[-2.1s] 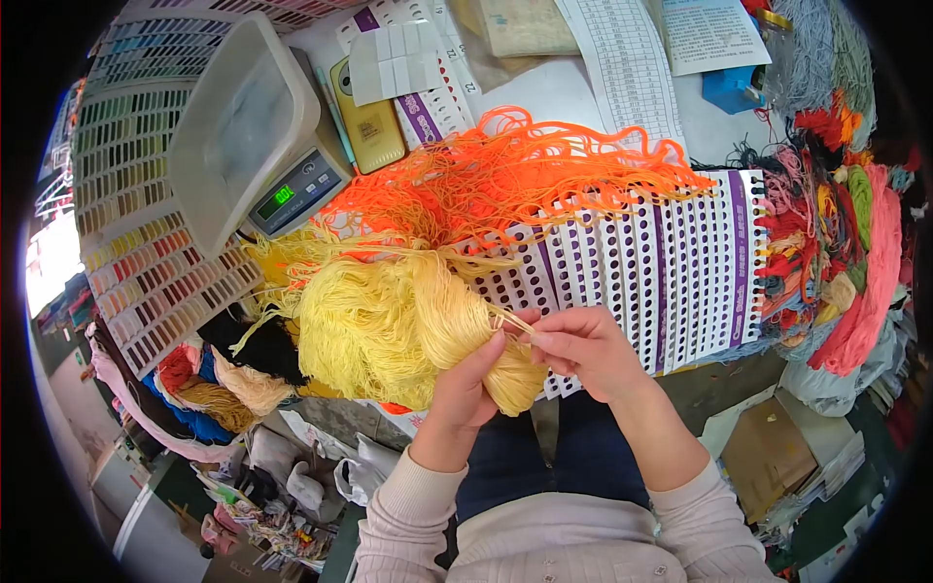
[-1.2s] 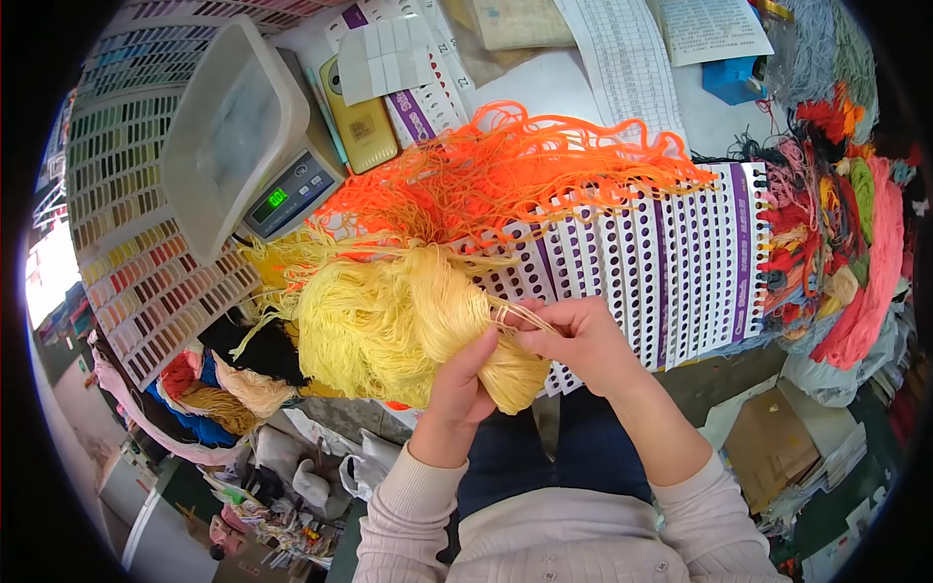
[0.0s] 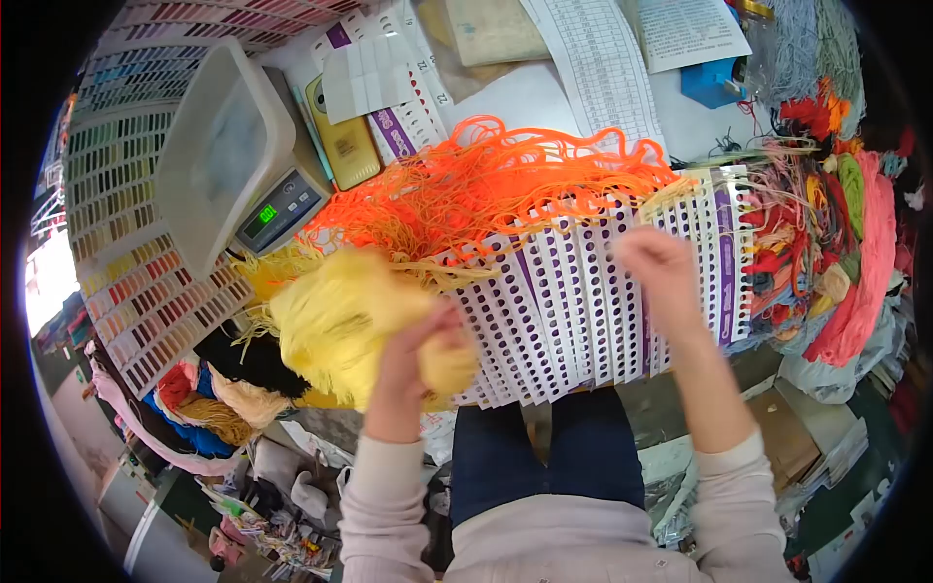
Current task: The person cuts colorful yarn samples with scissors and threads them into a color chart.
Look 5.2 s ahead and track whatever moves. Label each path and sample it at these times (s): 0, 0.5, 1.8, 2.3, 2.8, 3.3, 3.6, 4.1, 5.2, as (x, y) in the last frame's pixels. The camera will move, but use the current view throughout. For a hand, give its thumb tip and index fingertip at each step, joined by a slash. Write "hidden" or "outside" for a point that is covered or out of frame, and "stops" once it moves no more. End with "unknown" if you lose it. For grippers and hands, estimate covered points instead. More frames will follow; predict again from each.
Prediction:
pale yellow yarn skein: (367, 318) (412, 291) (312, 411) (347, 383) (371, 370) (426, 351) (431, 348) (438, 351) (447, 329)
bunch of pale yellow strands: (663, 198) (628, 219) hidden hidden hidden hidden hidden hidden hidden
bunch of pale yellow strands: hidden hidden hidden hidden hidden (561, 354) (561, 355) (561, 345) (572, 322)
left hand: (432, 311)/(434, 302) (526, 274)/(526, 269) (392, 398)/(417, 373) (494, 345)/(533, 312) (528, 360)/(554, 336) (538, 367)/(562, 339) (527, 361)/(558, 342) (523, 366)/(559, 331) (514, 340)/(530, 320)
right hand: (631, 253)/(626, 251) (544, 298)/(542, 264) (544, 302)/(542, 260) (544, 345)/(535, 349) (559, 358)/(553, 361) (579, 376)/(567, 377) (585, 375)/(571, 376) (566, 365)/(554, 373) (595, 340)/(590, 338)

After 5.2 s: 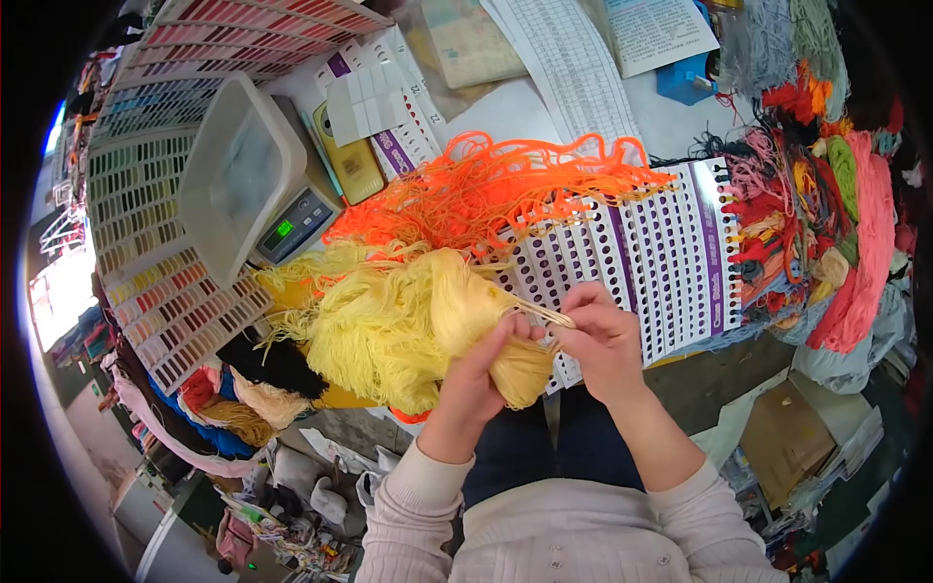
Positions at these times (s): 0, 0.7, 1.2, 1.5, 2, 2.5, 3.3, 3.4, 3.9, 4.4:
pale yellow yarn skein: (437, 321) (415, 287) (425, 283) (424, 274) (348, 325) (437, 307) (449, 306) (448, 306) (447, 305) (365, 325)
bunch of pale yellow strands: (544, 312) (662, 197) (638, 214) (618, 225) (412, 288) hidden hidden hidden hidden hidden
bunch of pale yellow strands: hidden hidden hidden hidden hidden hidden (544, 310) (544, 310) (541, 301) (781, 197)
left hand: (494, 328)/(509, 311) (513, 272)/(512, 268) (537, 259)/(536, 257) (499, 269)/(513, 263) (280, 316)/(289, 305) (477, 302)/(520, 292) (530, 310)/(550, 297) (532, 313)/(547, 296) (514, 303)/(545, 299) (336, 343)/(349, 328)
right hand: (565, 327)/(560, 326) (573, 255)/(574, 250) (555, 284)/(548, 255) (556, 269)/(553, 254) (543, 274)/(543, 241) (534, 319)/(532, 316) (564, 317)/(553, 318) (565, 317)/(553, 316) (555, 315)/(550, 315) (834, 207)/(826, 192)

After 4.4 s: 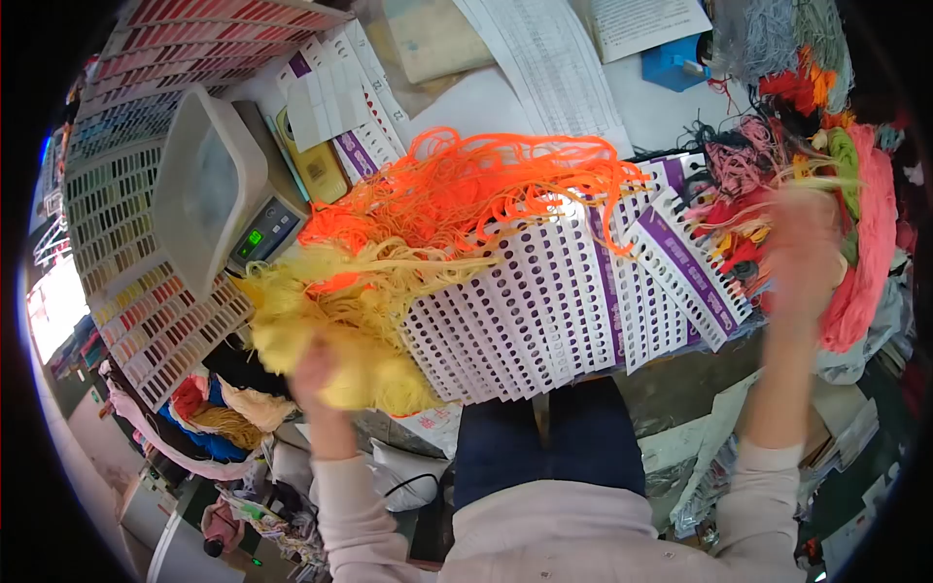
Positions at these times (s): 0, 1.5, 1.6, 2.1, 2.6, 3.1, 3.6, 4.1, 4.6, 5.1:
pale yellow yarn skein: (335, 335) (384, 291) (327, 323) (319, 351) (463, 377) (497, 339) (479, 329) (477, 329) (464, 323) (348, 336)
white and purple perforated thread card: (691, 268) (691, 268) (691, 268) (679, 257) (713, 251) stops
bunch of pale yellow strands: (780, 197) (513, 249) (400, 288) hidden hidden hidden hidden hidden hidden hidden
bunch of pale yellow strands: hidden hidden hidden hidden hidden (622, 337) (617, 342) (611, 320) (632, 325) (807, 175)
left hand: (307, 356)/(319, 339) (386, 291)/(396, 289) (274, 333)/(287, 320) (347, 395)/(344, 383) (509, 411)/(562, 368) (612, 349)/(634, 325) (594, 340)/(622, 325) (575, 339)/(612, 322) (527, 349)/(548, 345) (385, 338)/(397, 320)
right hand: (838, 211)/(830, 193) (533, 274)/(533, 234) (533, 270)/(532, 232) (702, 288)/(726, 262) (756, 269)/(766, 262) (645, 355)/(633, 358) (648, 355)/(631, 360) (642, 345)/(623, 342) (681, 337)/(676, 337) (753, 226)/(747, 216)

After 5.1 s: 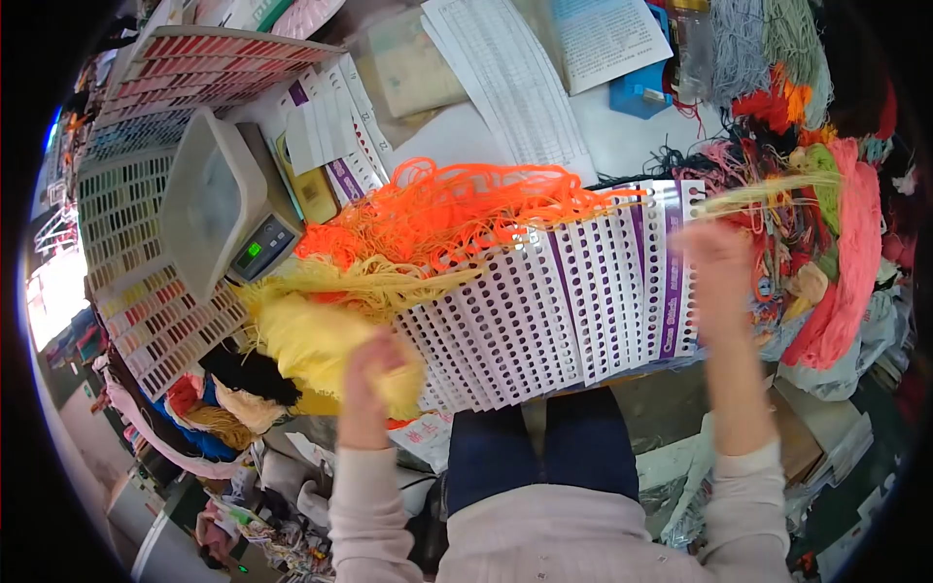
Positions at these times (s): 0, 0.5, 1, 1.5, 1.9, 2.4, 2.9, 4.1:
pale yellow yarn skein: (332, 343) (386, 284) (395, 280) (305, 331) (411, 326) (419, 323) (414, 324) (407, 320)
bunch of pale yellow strands: (758, 194) (612, 198) (606, 207) (405, 288) hidden hidden hidden hidden
bunch of pale yellow strands: hidden hidden hidden hidden hidden (516, 332) (516, 332) (538, 325)
left hand: (365, 346)/(377, 331) (504, 273)/(504, 272) (496, 283)/(506, 276) (252, 361)/(265, 342) (467, 323)/(508, 311) (497, 327)/(524, 317) (496, 334)/(523, 322) (460, 345)/(486, 332)
right hand: (701, 247)/(695, 238) (520, 294)/(518, 266) (536, 272)/(525, 258) (514, 286)/(513, 253) (512, 333)/(509, 340) (528, 341)/(518, 341) (539, 340)/(528, 338) (582, 331)/(580, 331)

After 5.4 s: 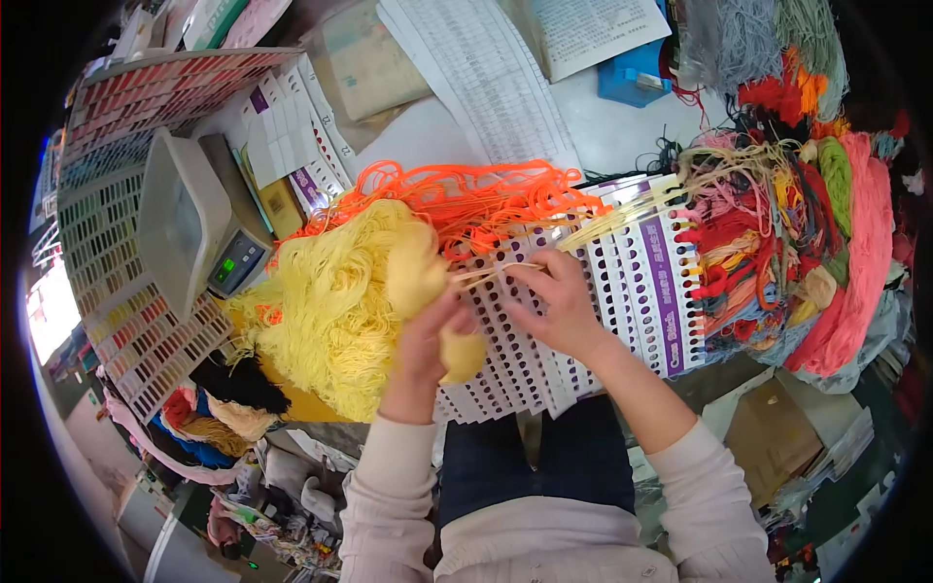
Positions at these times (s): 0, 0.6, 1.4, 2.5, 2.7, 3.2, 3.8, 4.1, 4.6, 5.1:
pale yellow yarn skein: (367, 299) (290, 343) (386, 347) (378, 348) (379, 351) (379, 352) (311, 366) (362, 313) (382, 299) (394, 293)
bunch of pale yellow strands: (598, 229) (375, 302) hidden hidden hidden hidden hidden hidden hidden hidden
bunch of pale yellow strands: hidden hidden (489, 358) (489, 342) (494, 341) (490, 347) (735, 223) (660, 196) (639, 197) (634, 198)
left hand: (460, 286)/(471, 279) (220, 361)/(229, 345) (474, 361)/(502, 340) (446, 356)/(488, 332) (444, 357)/(493, 334) (467, 359)/(486, 342) (242, 396)/(254, 377) (468, 296)/(474, 290) (515, 270)/(514, 261) (511, 283)/(516, 272)
right hand: (521, 300)/(515, 273) (507, 295)/(507, 255) (514, 363)/(501, 369) (511, 361)/(498, 360) (494, 365)/(479, 353) (505, 361)/(492, 354) (845, 246)/(843, 224) (565, 270)/(566, 263) (536, 300)/(530, 268) (545, 279)/(541, 258)

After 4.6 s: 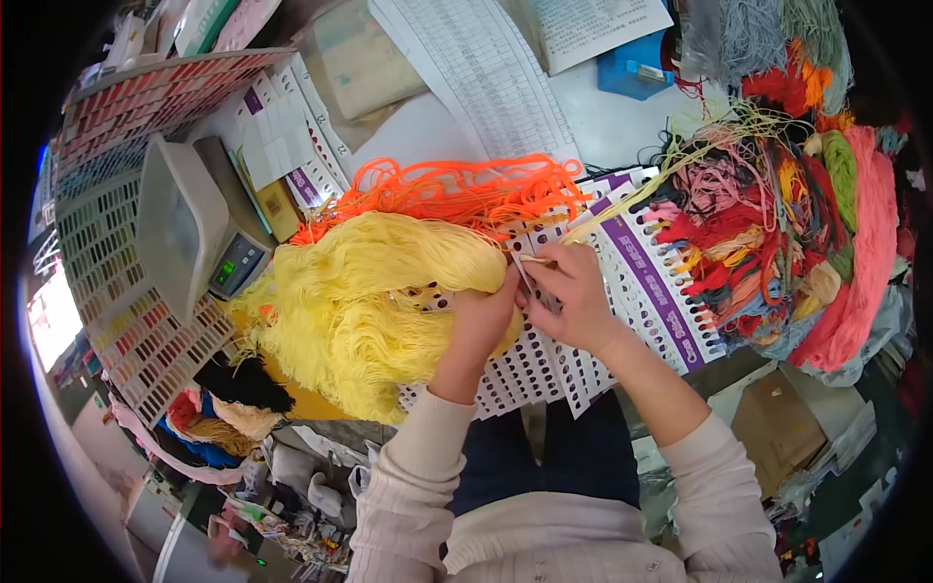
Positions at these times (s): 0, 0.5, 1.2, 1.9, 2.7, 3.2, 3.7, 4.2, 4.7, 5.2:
pale yellow yarn skein: (382, 299) (394, 293) (364, 358) (382, 352) (380, 349) (380, 348) (337, 348) (393, 293) (399, 289) (403, 286)
bunch of pale yellow strands: hidden hidden hidden (498, 362) (492, 363) (494, 354) (682, 256) (679, 185) (672, 186) (649, 199)
left hand: (515, 267)/(514, 258) (511, 281)/(517, 270) (407, 361)/(453, 337) (473, 361)/(504, 348) (463, 355)/(506, 343) (457, 355)/(501, 343) (279, 379)/(283, 366) (534, 263)/(529, 260) (533, 254)/(533, 249) (485, 282)/(484, 270)
right hand: (537, 298)/(530, 266) (545, 277)/(541, 256) (526, 324)/(529, 314) (523, 365)/(509, 368) (522, 374)/(510, 372) (509, 379)/(500, 370) (818, 266)/(814, 256) (568, 263)/(570, 250) (562, 281)/(560, 251) (560, 270)/(560, 235)

